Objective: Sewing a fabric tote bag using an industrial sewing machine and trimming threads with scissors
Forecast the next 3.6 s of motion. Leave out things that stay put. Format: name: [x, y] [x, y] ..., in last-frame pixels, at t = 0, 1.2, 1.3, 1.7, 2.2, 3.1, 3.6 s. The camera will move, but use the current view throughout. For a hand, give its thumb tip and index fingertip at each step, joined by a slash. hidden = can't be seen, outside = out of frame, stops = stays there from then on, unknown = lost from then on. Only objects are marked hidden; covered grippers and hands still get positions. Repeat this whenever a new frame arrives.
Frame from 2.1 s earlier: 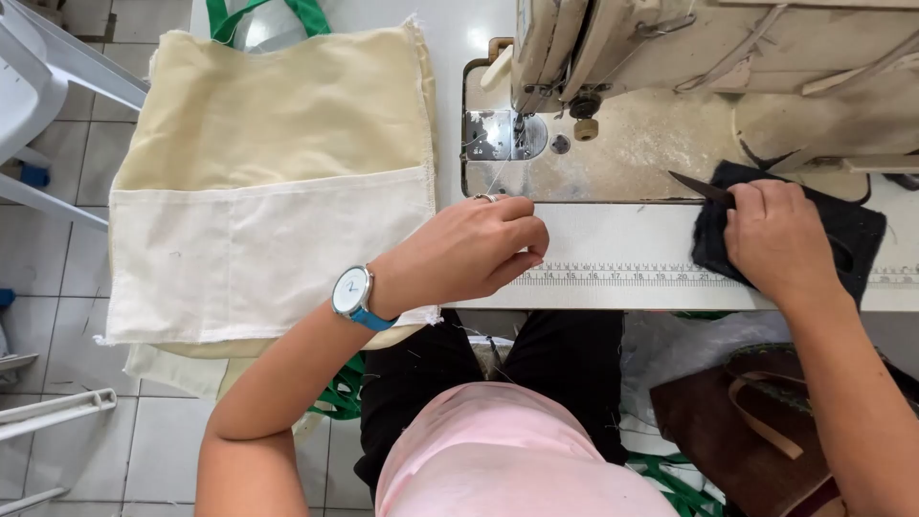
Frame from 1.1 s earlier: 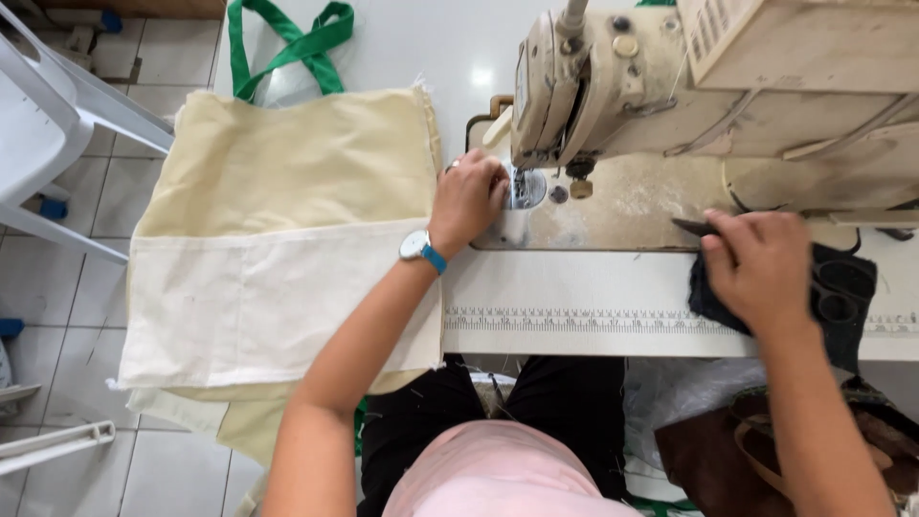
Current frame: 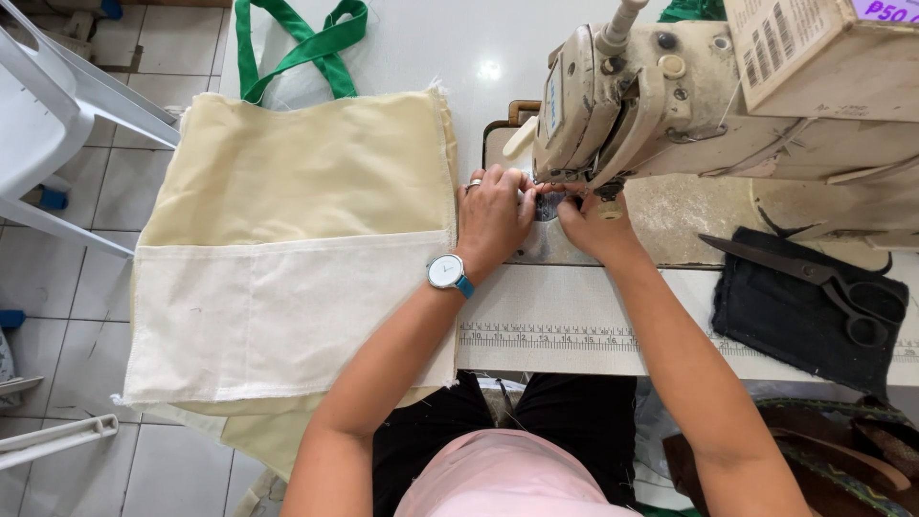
right hand: [567, 205]/[557, 190] [565, 208]/[556, 192] [563, 207]/[553, 195] [558, 206]/[550, 191] [560, 208]/[551, 192] [544, 186]/[552, 184] [567, 244]/[572, 241]

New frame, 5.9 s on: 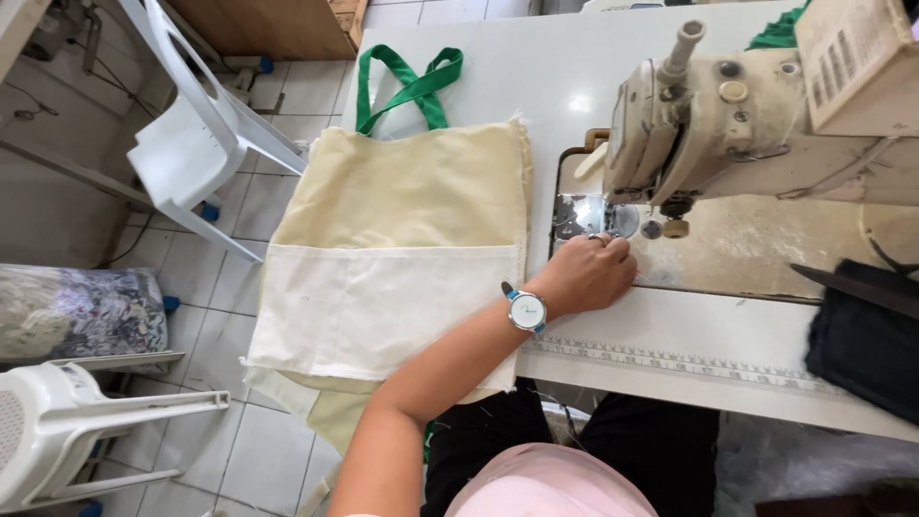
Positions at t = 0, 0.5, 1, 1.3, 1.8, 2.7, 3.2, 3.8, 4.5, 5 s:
cream tote bag with white pocket and green handles: [395, 247] [395, 247] [395, 247] [395, 247] [395, 247] [397, 251] [402, 268] [402, 272] [406, 237] [456, 221]
left hand: [633, 275]/[615, 272] [635, 276]/[615, 273] [629, 273]/[614, 269] [627, 270]/[614, 265] [577, 204]/[569, 207] [503, 335]/[495, 325] [493, 326]/[479, 340] [501, 289]/[494, 257] [518, 262]/[516, 241] unknown

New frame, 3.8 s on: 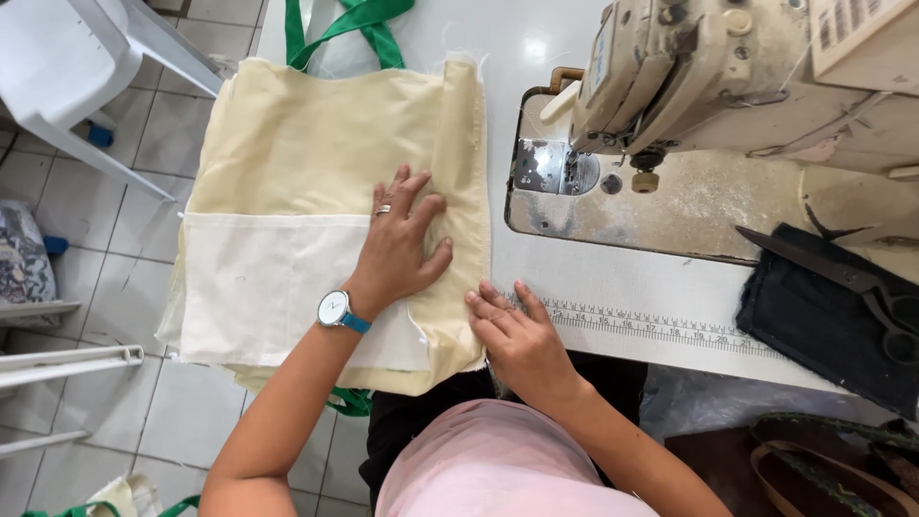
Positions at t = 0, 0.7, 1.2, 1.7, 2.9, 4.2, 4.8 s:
cream tote bag with white pocket and green handles: [339, 218] [345, 178] [404, 164] [455, 152] [352, 195] [341, 182] [363, 196]
white rectangular fabric piece: hidden hidden outside outside [681, 268] [571, 291] [538, 260]
left hand: [452, 243]/[446, 207] [471, 214]/[470, 190] unknown
right hand: [475, 327]/[472, 323] outside outside outside [603, 323]/[604, 309] [511, 338]/[516, 263] [494, 350]/[494, 308]

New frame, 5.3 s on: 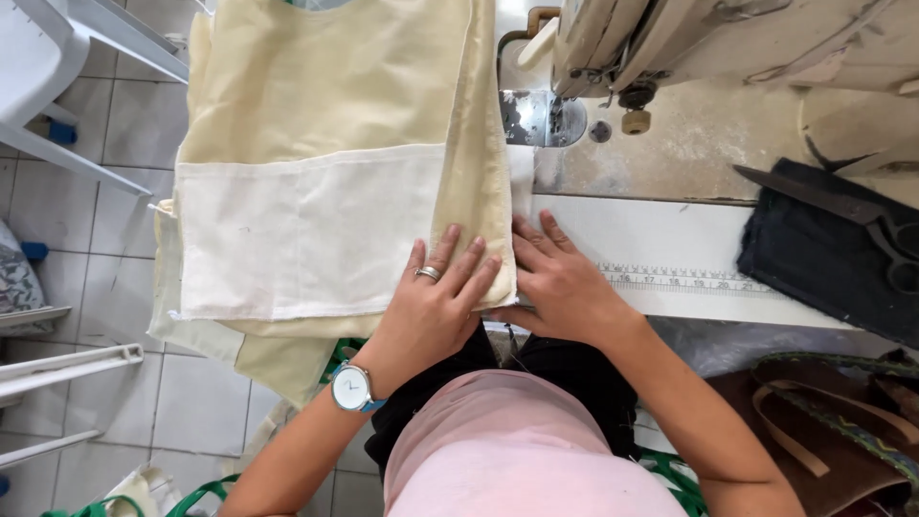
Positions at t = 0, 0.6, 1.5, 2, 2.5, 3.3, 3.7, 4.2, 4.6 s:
cream tote bag with white pocket and green handles: [342, 155] [341, 162] [346, 160] [348, 158] [356, 171] [377, 180] [384, 181] stops
white rectangular fabric piece: [520, 190] [523, 205] [525, 201] [528, 228] [527, 212] [542, 237] [546, 237] stops
left hand: [486, 303]/[501, 259] [485, 307]/[505, 293] [499, 326]/[509, 298] [500, 171]/[522, 159] [487, 199]/[503, 175] [519, 179]/[523, 175] [522, 178]/[529, 174] [521, 172]/[525, 165] [530, 165]/[538, 167]
right hand: [485, 312]/[486, 255] [522, 290]/[515, 277] [530, 294]/[509, 275] [522, 303]/[506, 290] [533, 308]/[504, 294] [532, 319]/[526, 311] [540, 322]/[528, 311] stops

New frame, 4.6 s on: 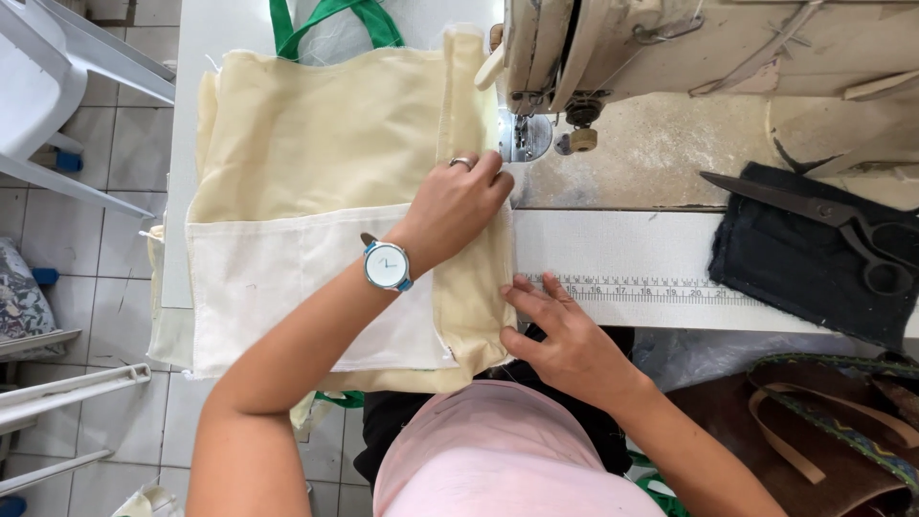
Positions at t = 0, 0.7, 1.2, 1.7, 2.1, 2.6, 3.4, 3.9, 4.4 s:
left hand: [492, 181]/[500, 182] [496, 255]/[494, 188] [497, 256]/[494, 189] [496, 257]/[494, 190] [496, 257]/[494, 189] [496, 257]/[494, 189] [495, 258]/[496, 189] [502, 250]/[490, 187] [484, 259]/[459, 207]
right hand: [510, 334]/[498, 328] [503, 326]/[500, 320] [513, 339]/[507, 315] [514, 322]/[516, 319] [517, 320]/[515, 309] [500, 322]/[503, 303] [505, 322]/[490, 317] stops

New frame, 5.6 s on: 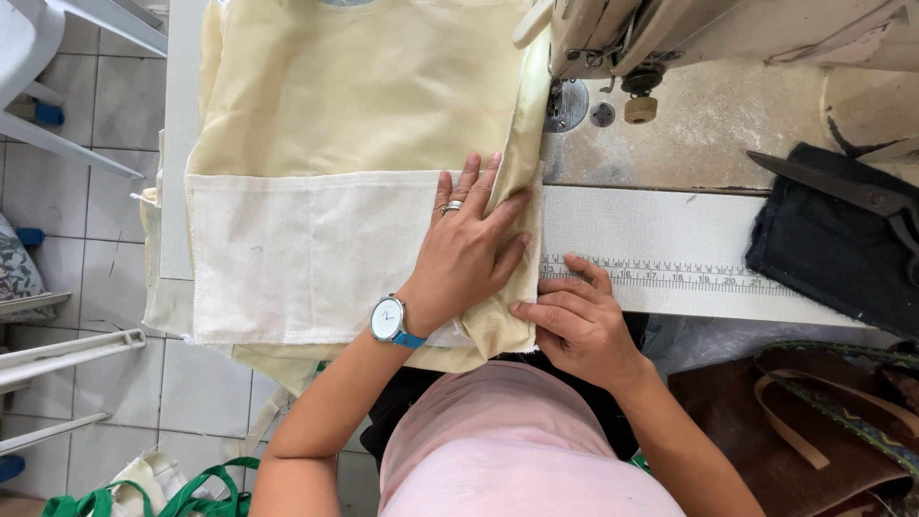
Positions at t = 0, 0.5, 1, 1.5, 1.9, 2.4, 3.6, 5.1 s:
cream tote bag with white pocket and green handles: [365, 172] [365, 174] [365, 177] [365, 174] [365, 171] [373, 111] stops
left hand: [525, 237]/[529, 195] [510, 235]/[521, 183] [559, 264]/[560, 189] [533, 230]/[533, 179] [531, 228]/[528, 168] [540, 175]/[540, 119] [550, 160]/[541, 91] [520, 262]/[537, 250]
right hand: [528, 310]/[513, 313] [532, 311]/[516, 312] [538, 310]/[521, 316] [536, 311]/[516, 314] [528, 313]/[513, 308] [543, 275]/[521, 256] outside [555, 273]/[547, 264]

